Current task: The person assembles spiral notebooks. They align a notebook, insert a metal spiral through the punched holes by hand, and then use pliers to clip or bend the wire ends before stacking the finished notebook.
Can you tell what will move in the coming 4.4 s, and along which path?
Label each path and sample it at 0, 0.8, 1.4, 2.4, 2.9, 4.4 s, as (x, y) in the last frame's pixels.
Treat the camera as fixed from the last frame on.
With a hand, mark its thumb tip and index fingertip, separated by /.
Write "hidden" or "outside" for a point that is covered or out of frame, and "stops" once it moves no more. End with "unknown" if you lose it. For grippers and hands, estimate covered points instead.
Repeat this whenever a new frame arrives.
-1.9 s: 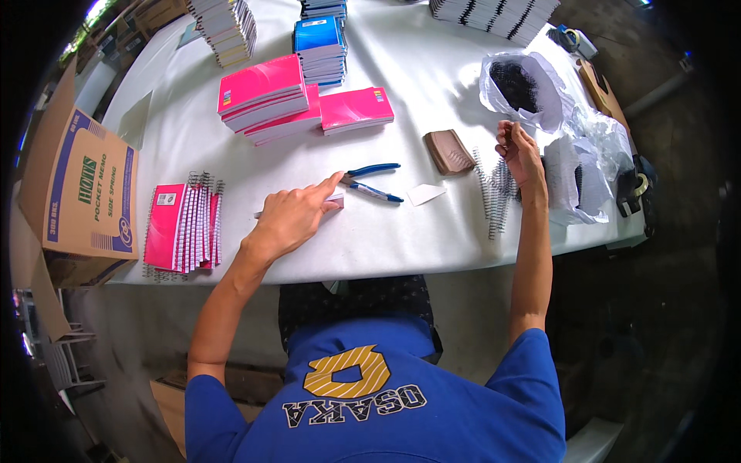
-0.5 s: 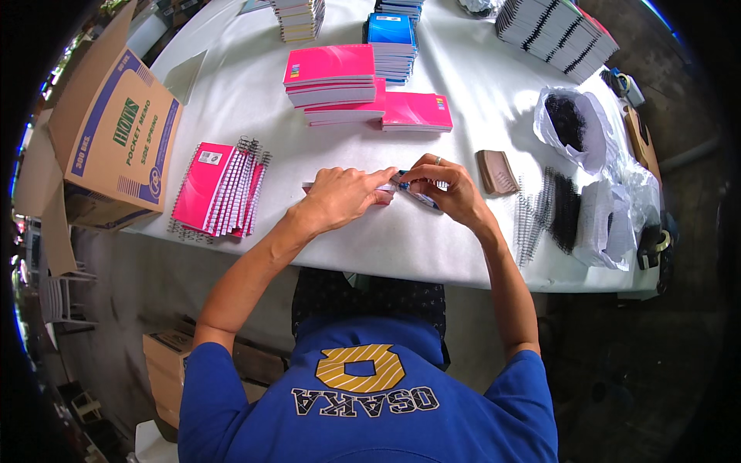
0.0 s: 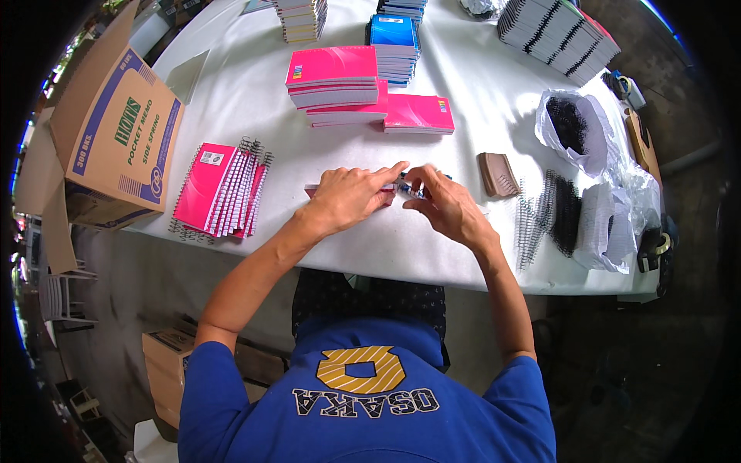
brown rubbing pad: (498, 175) (498, 175) (490, 168) (493, 148) (406, 187) (369, 168)
pink notebook: (351, 192) (354, 199) (348, 199) (355, 212) (354, 201) (363, 190)
metal spiral coil: (417, 191) (423, 204) (420, 193) (428, 219) (419, 205) (366, 178)
left hand: (391, 197)/(403, 164) (400, 208)/(415, 173) (391, 214)/(411, 177) (382, 221)/(406, 184) (382, 209)/(379, 152) (364, 188)/(331, 126)
right hand: (411, 201)/(411, 184) (520, 193)/(515, 177) (492, 177)/(511, 170) (471, 146)/(493, 141) (436, 180)/(405, 178) (393, 155)/(368, 159)

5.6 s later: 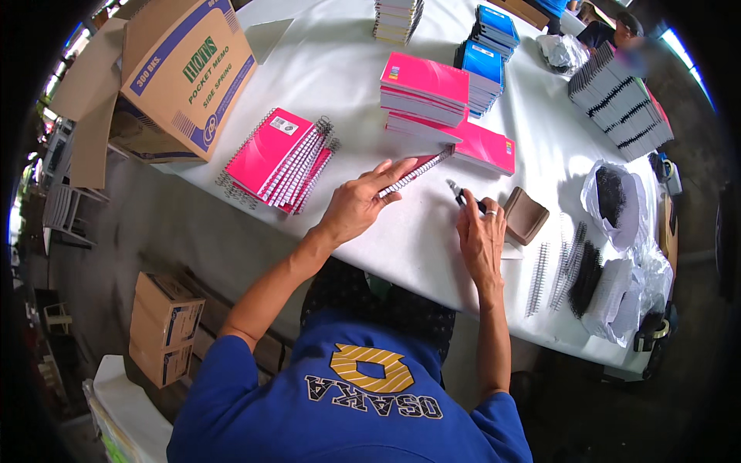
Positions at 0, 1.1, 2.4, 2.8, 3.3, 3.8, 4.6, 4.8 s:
blue-handled pliers: (465, 199) (463, 214) (471, 225) stops
pink notebook: (415, 171) (274, 142) (268, 152) stops
pink notebook: (484, 146) (484, 146) (407, 217) (390, 217) (393, 214) (392, 216) (398, 219) (398, 218)
metal spiral coil: (416, 172) (287, 148) (291, 160) stops
metal spiral coil: hidden hidden (560, 239) (560, 243) (559, 241) (507, 234) (479, 239) (475, 238)
left hand: (403, 195)/(408, 159) (278, 185)/(278, 132) (442, 224)/(457, 202) (433, 233)/(447, 204) (438, 236)/(452, 208) (435, 233)/(447, 199) (444, 238)/(459, 209) (437, 239)/(461, 211)
right hand: (460, 218)/(465, 194) (472, 215)/(477, 197) (544, 237)/(548, 234) (547, 252)/(554, 258) (544, 249)/(550, 256) (502, 234)/(504, 222) (456, 245)/(465, 232) (460, 241)/(468, 232)

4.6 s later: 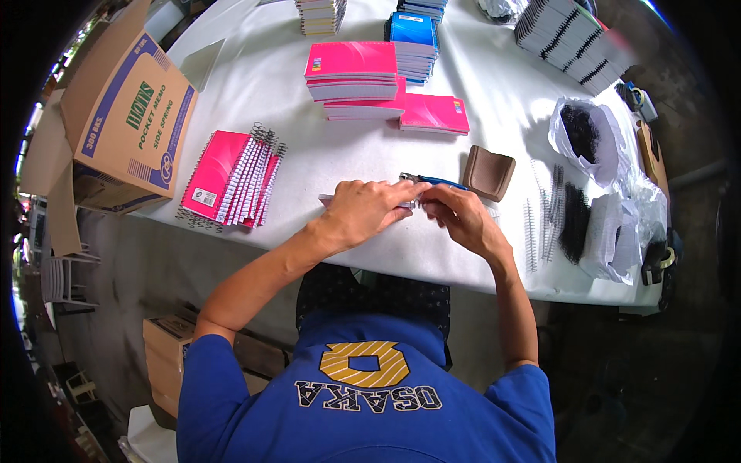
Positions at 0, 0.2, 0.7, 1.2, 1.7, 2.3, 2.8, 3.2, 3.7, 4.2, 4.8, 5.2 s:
blue-handled pliers: (428, 183) (428, 183) (428, 183) (428, 183) (428, 183) (428, 183) (428, 183) (428, 183) (428, 183) (449, 177) (367, 220) (430, 184)
brown rubbing pad: (489, 174) (489, 174) (480, 169) (420, 194) (407, 183) (385, 179) (375, 175) (376, 180) (497, 165) stops
pink notebook: (367, 205) (367, 205) (366, 213) (365, 206) (379, 200) (377, 197) (376, 198) (377, 198) (375, 200) (373, 191) (347, 158) (209, 145)
metal spiral coil: (446, 206) (440, 206) (433, 219) (433, 217) (425, 201) (400, 196) (384, 196) (381, 193) (371, 192) (374, 173) (357, 159) (199, 146)
left hand: (409, 214)/(418, 181) (404, 215)/(421, 182) (402, 233)/(417, 197) (395, 218)/(399, 155) (393, 210)/(391, 145) (376, 204)/(372, 133) (367, 202)/(339, 133) (364, 202)/(344, 142) (355, 209)/(366, 178) (364, 201)/(367, 175) (355, 183)/(349, 142) (225, 168)/(205, 128)
right hand: (423, 218)/(429, 202) (426, 213)/(432, 201) (473, 207)/(467, 176) (451, 193)/(424, 187) (442, 184)/(414, 178) (409, 178)/(398, 178) (400, 174)/(387, 178) (397, 176)/(390, 174) (497, 173)/(504, 159) (445, 199)/(446, 169) (379, 220)/(370, 203) (440, 192)/(436, 171)

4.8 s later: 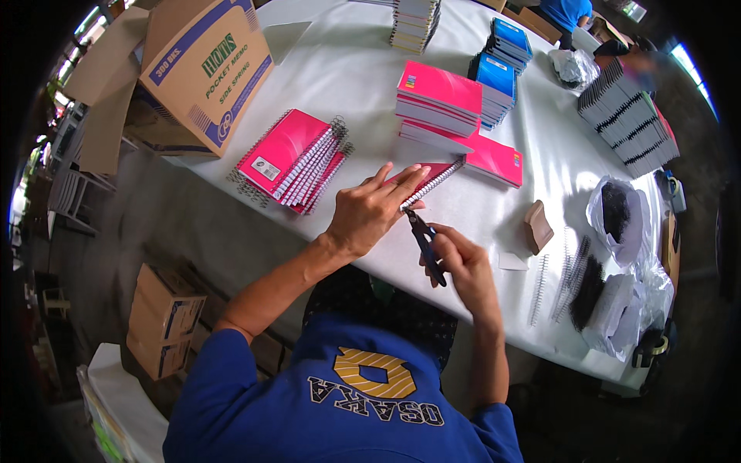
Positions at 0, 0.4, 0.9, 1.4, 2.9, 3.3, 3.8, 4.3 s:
blue-handled pliers: (425, 243) (479, 225) (487, 239) stops
pink notebook: (419, 179) (295, 119) (268, 116) (291, 147) stops
pink notebook: (494, 159) (494, 159) (494, 159) (494, 159) (423, 194) (420, 229) (415, 217) (415, 217)
metal spiral coil: (432, 184) (311, 117) (288, 126) (328, 161) (309, 159) stops
metal spiral coil: (538, 291) (538, 291) (538, 291) (538, 291) (538, 291) (538, 291) (545, 282) (478, 237)
left hand: (417, 204)/(426, 166) (304, 148)/(299, 102) (233, 100)/(267, 80) (301, 124)/(305, 106) (411, 189)/(420, 153) (431, 241)/(457, 186) (444, 236)/(454, 208) (451, 237)/(452, 209)
right hand: (430, 246)/(424, 227) (483, 235)/(486, 215) (311, 150)/(287, 116) (527, 157)/(541, 159) (438, 224)/(451, 199) (436, 240)/(440, 228) (529, 256)/(534, 247) (475, 238)/(474, 226)

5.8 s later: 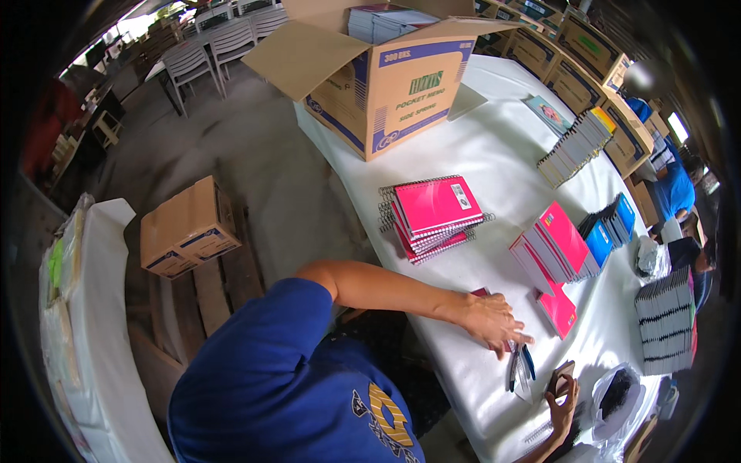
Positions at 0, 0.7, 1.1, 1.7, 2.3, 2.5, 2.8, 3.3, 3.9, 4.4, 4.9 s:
blue-handled pliers: (519, 363) (519, 363) (519, 363) (519, 363) (519, 363) (519, 363) (519, 363) (543, 356) (496, 340) (525, 356) (526, 364)
brown rubbing pad: (562, 380) (528, 343) (522, 332) (515, 318) (511, 311) (555, 350) (567, 378) stops
pink notebook: (494, 315) (491, 324) (491, 321) (495, 319) (495, 320) (497, 323) (497, 318) (515, 301) (510, 298) (436, 201) (428, 197)
metal spiral coil: (513, 365) (516, 362) (513, 346) (505, 321) (504, 319) (502, 321) (504, 315) (522, 298) (518, 301) (448, 215) (445, 216)
left hand: (495, 356)/(528, 339) (495, 346)/(530, 308) (491, 332)/(528, 300) (491, 315)/(528, 273) (491, 308)/(516, 267) (489, 315)/(507, 299) (489, 308)/(505, 300) (507, 303)/(517, 282) (500, 309)/(521, 289) (416, 249)/(447, 205) (482, 283)/(522, 256)
right hand: (548, 401)/(564, 378) (533, 363)/(522, 346) (530, 350)/(518, 336) (534, 338)/(518, 322) (529, 323)/(517, 315) (552, 360)/(553, 348) (530, 365)/(546, 353) (529, 360)/(549, 346) (501, 339)/(496, 326) (522, 358)/(534, 348) (569, 320)/(572, 328)

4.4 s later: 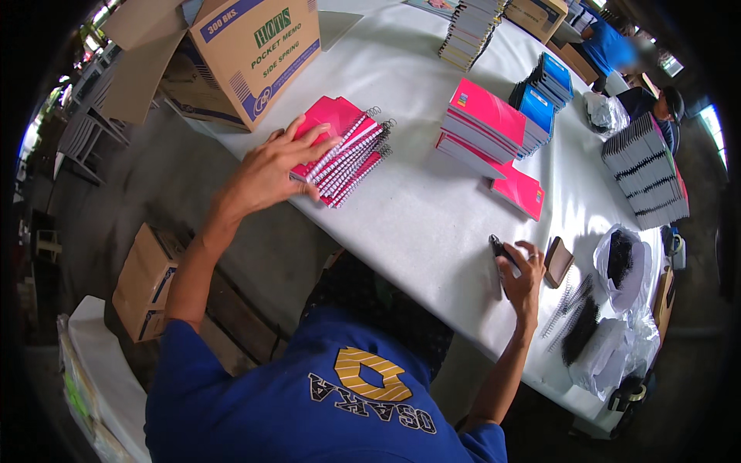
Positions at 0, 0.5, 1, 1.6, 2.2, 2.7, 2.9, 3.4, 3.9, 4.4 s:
pink notebook: (519, 190) (523, 191) (503, 217) (453, 232) stops
metal spiral coil: hidden hidden hidden hidden (571, 298) (577, 290) (513, 265) (501, 258) stops
left hand: (324, 194)/(336, 133) (405, 200)/(436, 151) (503, 213)/(509, 186) (441, 236)/(431, 165) (465, 248)/(496, 230) (462, 247)/(487, 226) (465, 249)/(488, 227) (462, 248)/(487, 228) (469, 250)/(492, 226) (473, 257)/(496, 237)
right hand: (503, 256)/(511, 241) (540, 198)/(547, 206) (523, 218)/(544, 203) (454, 245)/(459, 237) (575, 275)/(578, 273) (588, 271)/(584, 262) (510, 262)/(514, 250) (492, 262)/(497, 248) (488, 266)/(491, 253) (491, 261)/(498, 254)

